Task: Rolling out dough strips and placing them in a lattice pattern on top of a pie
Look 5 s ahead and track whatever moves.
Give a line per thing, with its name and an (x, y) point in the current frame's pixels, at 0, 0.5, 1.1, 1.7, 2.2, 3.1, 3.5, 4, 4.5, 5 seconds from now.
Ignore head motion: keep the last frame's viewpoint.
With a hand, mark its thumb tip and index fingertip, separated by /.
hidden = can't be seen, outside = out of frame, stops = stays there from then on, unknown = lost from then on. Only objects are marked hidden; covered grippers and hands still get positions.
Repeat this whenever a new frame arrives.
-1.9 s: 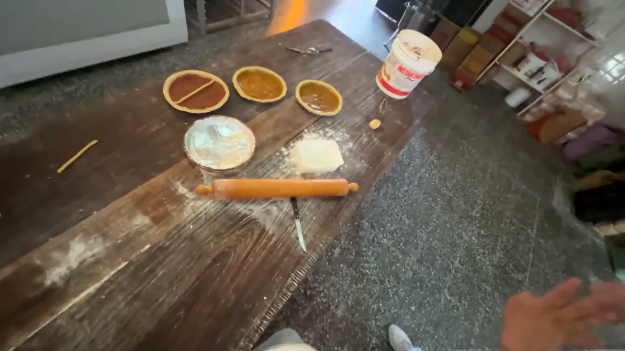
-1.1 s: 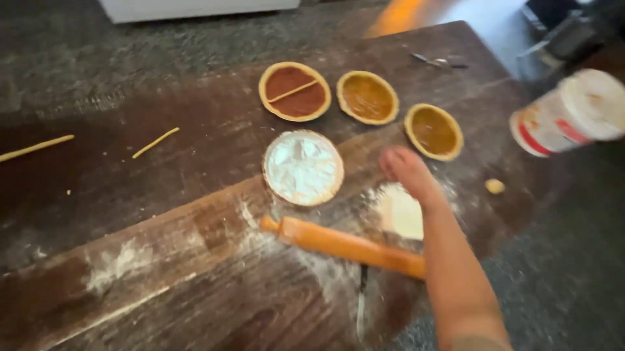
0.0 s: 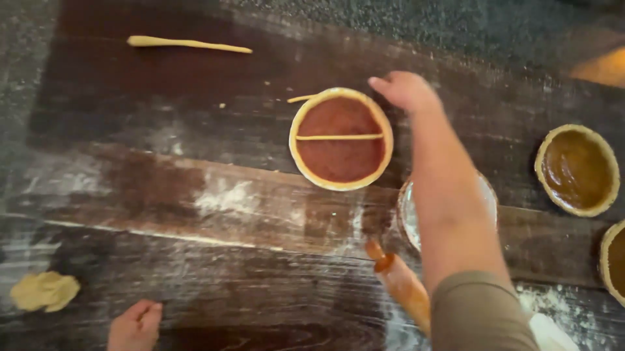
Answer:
pie with red-brown filling: (341, 138) (257, 218) (238, 248) stops
long rolled dough strip: hidden (176, 291) hidden hidden hidden hidden outside outside outside outside
left hand: (156, 306)/(157, 319) (181, 272)/(191, 273) outside outside outside (151, 287)/(121, 253) outside unknown
right hand: (367, 86)/(385, 97) (260, 176)/(273, 181) outside outside outside outside outside (540, 344)/(539, 340) (515, 320)/(512, 312) outside

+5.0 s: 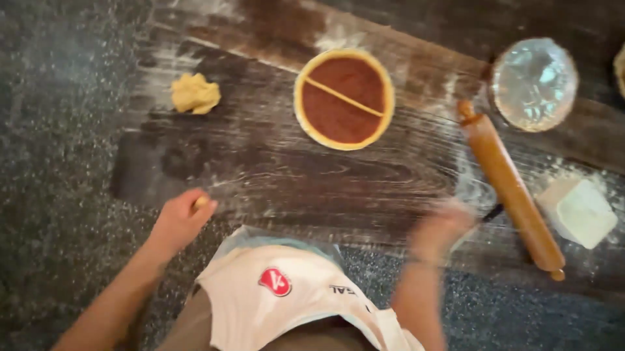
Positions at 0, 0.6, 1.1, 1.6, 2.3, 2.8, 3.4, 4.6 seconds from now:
long rolled dough strip: (200, 203) (246, 187) (279, 175) (287, 168) (284, 170) (304, 173) hidden (309, 195)
left hand: (214, 205)/(207, 208) (315, 175)/(303, 137) (289, 224)/(285, 183) (294, 191)/(289, 159) (278, 182)/(281, 163) (316, 213)/(314, 178) (319, 200)/(315, 165) (304, 230)/(309, 196)
right hand: (432, 196)/(433, 204) (372, 195)/(368, 195) (280, 220)/(288, 185) (282, 191)/(300, 160) (294, 185)/(298, 167) (302, 205)/(322, 174) (303, 195)/(319, 165) (299, 227)/(312, 194)

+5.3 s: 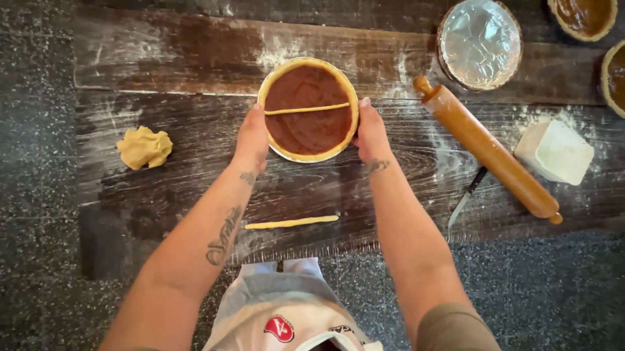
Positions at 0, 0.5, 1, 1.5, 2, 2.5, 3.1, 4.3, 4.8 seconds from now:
long rolled dough strip: (292, 223) (297, 208) (300, 206) (291, 212) (296, 207) (297, 218) (294, 202) (289, 220) (294, 209)
left hand: (260, 103)/(267, 103) (306, 241)/(295, 203) (298, 223)/(280, 189) (314, 238)/(296, 197) (303, 227)/(294, 193) (270, 248)/(255, 212) (254, 218)/(231, 184) (317, 259)/(309, 221) (309, 235)/(296, 200)
right hand: (365, 98)/(350, 104) (296, 240)/(305, 204) (310, 219)/(329, 185) (292, 234)/(295, 198) (297, 228)/(304, 191) (327, 246)/(346, 211) (338, 212)/(359, 181) (323, 248)/(336, 213) (334, 228)/(351, 197)

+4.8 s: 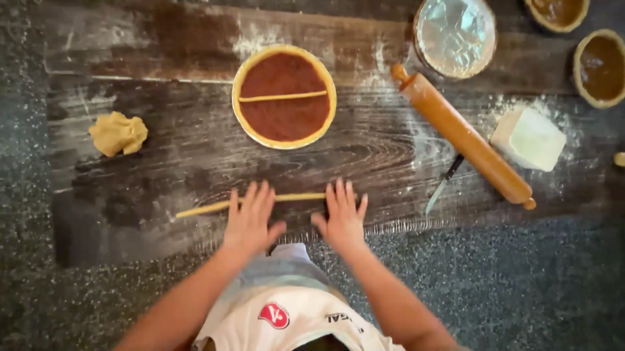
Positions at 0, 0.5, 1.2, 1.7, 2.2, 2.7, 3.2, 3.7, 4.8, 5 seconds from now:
long rolled dough strip: (271, 198) (264, 211) (278, 194) (259, 182) (248, 92) (246, 86) (238, 85) (211, 136) (257, 67) (258, 90)
thin dough strip: hidden hidden hidden hidden (289, 91) (283, 88) (305, 79) (279, 85) stops
left hand: (287, 224)/(273, 189) (295, 256)/(289, 218) (296, 207)/(280, 174) (306, 193)/(312, 165) (244, 98)/(244, 96) (244, 86)/(244, 87) (241, 87)/(240, 90) (263, 138)/(264, 121) (259, 69)/(256, 71) (251, 67)/(248, 71)
right hand: (313, 217)/(329, 186) (301, 247)/(310, 211) (330, 198)/(353, 168) (348, 177)/(344, 171) (319, 78)/(318, 77) (313, 78)/(313, 76) (250, 83)/(249, 79) (268, 131)/(265, 129) (278, 65)/(279, 63) (262, 68)/(267, 68)

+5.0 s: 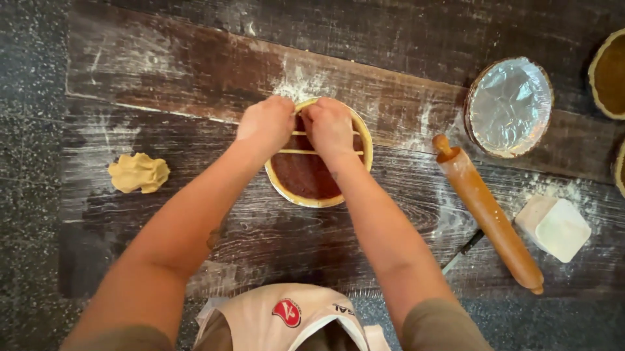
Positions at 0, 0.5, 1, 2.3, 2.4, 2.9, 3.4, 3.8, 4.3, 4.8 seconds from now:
long rolled dough strip: (295, 146) (289, 244) (322, 259) (324, 250) (319, 265) (350, 257) (313, 175) (311, 171) (297, 171) (316, 176)
left hand: (292, 116)/(286, 117) (279, 208)/(285, 197) (316, 289)/(315, 265) (331, 281)/(321, 240) (320, 311)/(314, 271) (346, 272)/(349, 260) (283, 181)/(280, 175) (279, 178)/(278, 173) (274, 176)/(274, 173) (229, 192)/(230, 184)
right hand: (302, 115)/(307, 116) (308, 271)/(288, 257) (340, 286)/(352, 262) (330, 265)/(350, 233) (331, 297)/(347, 263) (375, 258)/(374, 254) (357, 180)/(356, 176) (355, 173)/(354, 172) (325, 173)/(327, 168) (258, 188)/(255, 176)

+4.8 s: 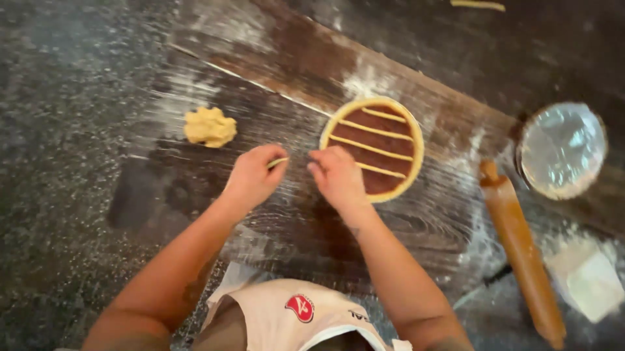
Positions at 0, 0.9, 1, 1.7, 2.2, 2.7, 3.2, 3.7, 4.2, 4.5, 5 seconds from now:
small piece of dough: hidden hidden (225, 188) hidden hidden hidden (265, 240) (257, 244) (250, 249) (252, 246) (256, 241)
left hand: (286, 162)/(288, 156) (211, 148)/(233, 151) (222, 158)/(232, 180) outside/(321, 330) outside (259, 279)/(259, 244) (273, 261)/(272, 216) (290, 221)/(275, 179) (261, 287)/(253, 250) (252, 259)/(258, 224) (252, 288)/(254, 241)
right hand: (310, 166)/(310, 155) (196, 210)/(214, 164) (222, 222)/(228, 173) outside outside (398, 268)/(394, 267) (401, 273)/(393, 269) (402, 273)/(394, 269) (376, 268)/(378, 264) (248, 267)/(258, 239) (243, 280)/(264, 245)

